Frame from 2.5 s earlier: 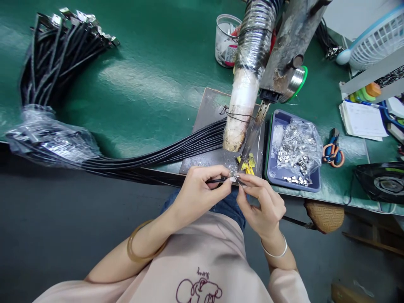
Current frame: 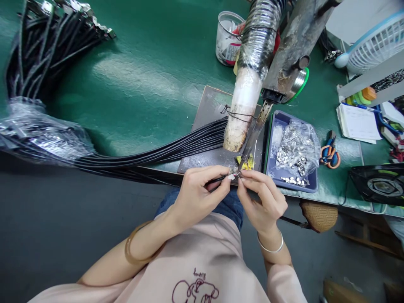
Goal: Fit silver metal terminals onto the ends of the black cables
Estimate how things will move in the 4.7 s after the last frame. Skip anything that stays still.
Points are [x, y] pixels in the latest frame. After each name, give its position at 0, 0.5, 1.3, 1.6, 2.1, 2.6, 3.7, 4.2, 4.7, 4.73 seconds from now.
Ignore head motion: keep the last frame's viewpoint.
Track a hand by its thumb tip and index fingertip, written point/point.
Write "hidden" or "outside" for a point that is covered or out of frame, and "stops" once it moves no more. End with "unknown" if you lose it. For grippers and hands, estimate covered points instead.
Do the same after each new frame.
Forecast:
black cable: [216, 179] [217, 189] hidden hidden hidden hidden hidden hidden hidden hidden
black cable: hidden hidden [220, 146] [223, 229] [213, 181] [218, 186] [214, 187] [216, 184] [217, 179] [217, 179]
silver metal terminal: hidden hidden [294, 169] [303, 173] [244, 180] [240, 181] [246, 177] [240, 178] [238, 173] [238, 173]
left hand: [229, 176]/[234, 180] [231, 187]/[233, 192] [216, 145]/[218, 149] [223, 235]/[228, 242] [231, 180]/[228, 178] [234, 186]/[232, 191] [233, 186]/[228, 189] [233, 181]/[228, 188] [234, 177]/[228, 184] [234, 176]/[228, 184]
right hand: [242, 182]/[240, 184] [250, 186]/[249, 187] [295, 167]/[296, 170] [303, 175]/[305, 178] [247, 187]/[245, 187] [245, 185]/[242, 186] [257, 188]/[253, 185] [247, 186]/[248, 188] [242, 183]/[241, 184] [242, 183]/[241, 184]

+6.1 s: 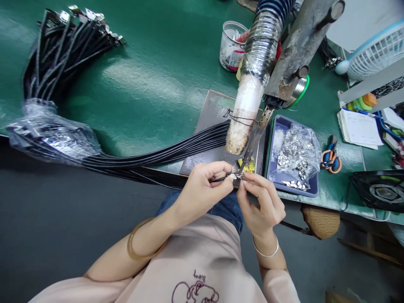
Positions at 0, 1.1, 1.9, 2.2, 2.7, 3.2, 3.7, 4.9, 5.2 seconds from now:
black cable: [218, 178] [218, 181] [219, 181] [219, 182] [218, 183] [217, 183] [223, 192] stops
silver metal terminal: [239, 176] [240, 177] [240, 177] [237, 178] [237, 176] [238, 178] [239, 186] [244, 183] [243, 184]
left hand: [231, 179]/[231, 186] [230, 181]/[230, 189] [231, 180]/[233, 186] [231, 181]/[228, 187] [231, 180]/[230, 186] [229, 181]/[229, 187] [232, 191]/[230, 201] [231, 188]/[224, 199] [231, 187]/[226, 200]

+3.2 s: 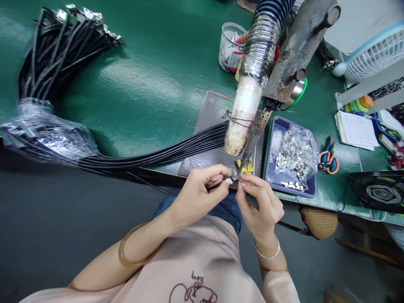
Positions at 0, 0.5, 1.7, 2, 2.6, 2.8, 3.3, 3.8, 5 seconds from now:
black cable: [216, 184] [221, 193] [218, 190] [220, 191] [220, 205] [218, 193] [216, 180] stops
silver metal terminal: [236, 178] [238, 186] [242, 184] [241, 185] [241, 192] [262, 185] [238, 177] stops
left hand: [227, 182]/[228, 188] [231, 192]/[228, 202] [229, 189]/[223, 200] [229, 188]/[224, 201] [231, 195]/[230, 210] [232, 191]/[233, 197] [231, 180]/[231, 186] stops
right hand: [240, 185]/[238, 189] [240, 191]/[240, 194] [246, 185]/[240, 191] [245, 187]/[240, 193] [245, 187]/[248, 199] [261, 190]/[262, 187] [242, 186]/[241, 188] stops

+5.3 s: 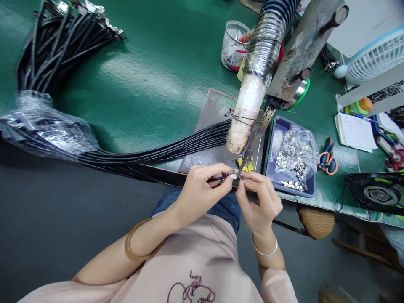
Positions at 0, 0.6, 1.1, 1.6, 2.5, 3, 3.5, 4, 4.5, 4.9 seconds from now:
black cable: [217, 178] [218, 180] [219, 180] [222, 182] [212, 200] [206, 175] hidden hidden hidden hidden
silver metal terminal: [239, 176] [238, 177] [239, 178] [240, 176] [230, 201] hidden hidden hidden hidden hidden
black cable: hidden hidden hidden hidden hidden hidden [216, 148] [217, 185] [215, 182] [217, 189]
silver metal terminal: hidden hidden hidden hidden hidden hidden [285, 176] [261, 194] [237, 183] [239, 182]
left hand: [230, 178]/[233, 182] [230, 177]/[232, 182] [231, 176]/[233, 182] [231, 177]/[235, 179] [224, 201]/[221, 207] [216, 172]/[220, 173] [212, 150]/[212, 154] [236, 202]/[236, 206] [232, 184]/[231, 187] [235, 186]/[230, 198]

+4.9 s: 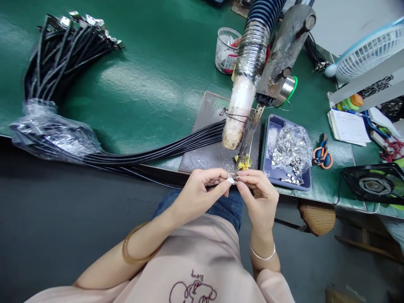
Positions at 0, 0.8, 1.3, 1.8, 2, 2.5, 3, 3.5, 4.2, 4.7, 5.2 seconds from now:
black cable: [215, 184] [217, 185] [218, 196] [216, 194] [214, 189] [217, 190] [214, 186] [213, 183] [215, 175] stops
silver metal terminal: [236, 178] [235, 181] [238, 189] [236, 184] [235, 182] [237, 186] [236, 182] [236, 180] [236, 171] stops
left hand: [232, 181]/[228, 192] [230, 184]/[232, 190] [230, 191]/[230, 203] [232, 189]/[228, 200] [232, 186]/[230, 193] [232, 189]/[228, 196] [231, 183]/[228, 190] [231, 181]/[227, 187] [233, 174]/[231, 179] stops
right hand: [240, 182]/[238, 181] [239, 184]/[236, 183] [239, 191]/[239, 195] [240, 189]/[238, 192] [240, 188]/[237, 186] [244, 185]/[242, 190] [245, 191]/[245, 191] [241, 186]/[241, 190] [241, 179]/[239, 181] stops

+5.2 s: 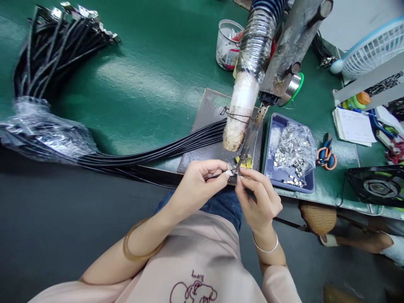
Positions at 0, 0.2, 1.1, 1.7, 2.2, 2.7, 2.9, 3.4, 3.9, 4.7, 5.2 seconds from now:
black cable: [214, 176] [214, 175] [214, 174] [214, 175] [213, 176] [214, 186] [213, 186] [214, 179] [214, 178] [218, 187] [213, 193]
silver metal terminal: [235, 172] [235, 172] [236, 172] [236, 174] [234, 175] [236, 181] [236, 179] [236, 174] [235, 173] [241, 188] [234, 190]
left hand: [232, 176]/[228, 182] [233, 176]/[230, 182] [229, 178]/[234, 181] [229, 177]/[230, 181] [228, 178]/[228, 183] [230, 184]/[230, 192] [228, 180]/[228, 191] [230, 174]/[230, 185] [230, 176]/[232, 181] [236, 185]/[230, 195] [230, 194]/[230, 200]
right hand: [240, 181]/[238, 182] [240, 182]/[238, 185] [240, 180]/[238, 181] [240, 180]/[238, 183] [239, 183]/[237, 185] [243, 181]/[243, 184] [243, 183]/[242, 184] [240, 181]/[239, 181] [240, 179]/[239, 181] [243, 195]/[242, 192] [241, 195]/[239, 197]

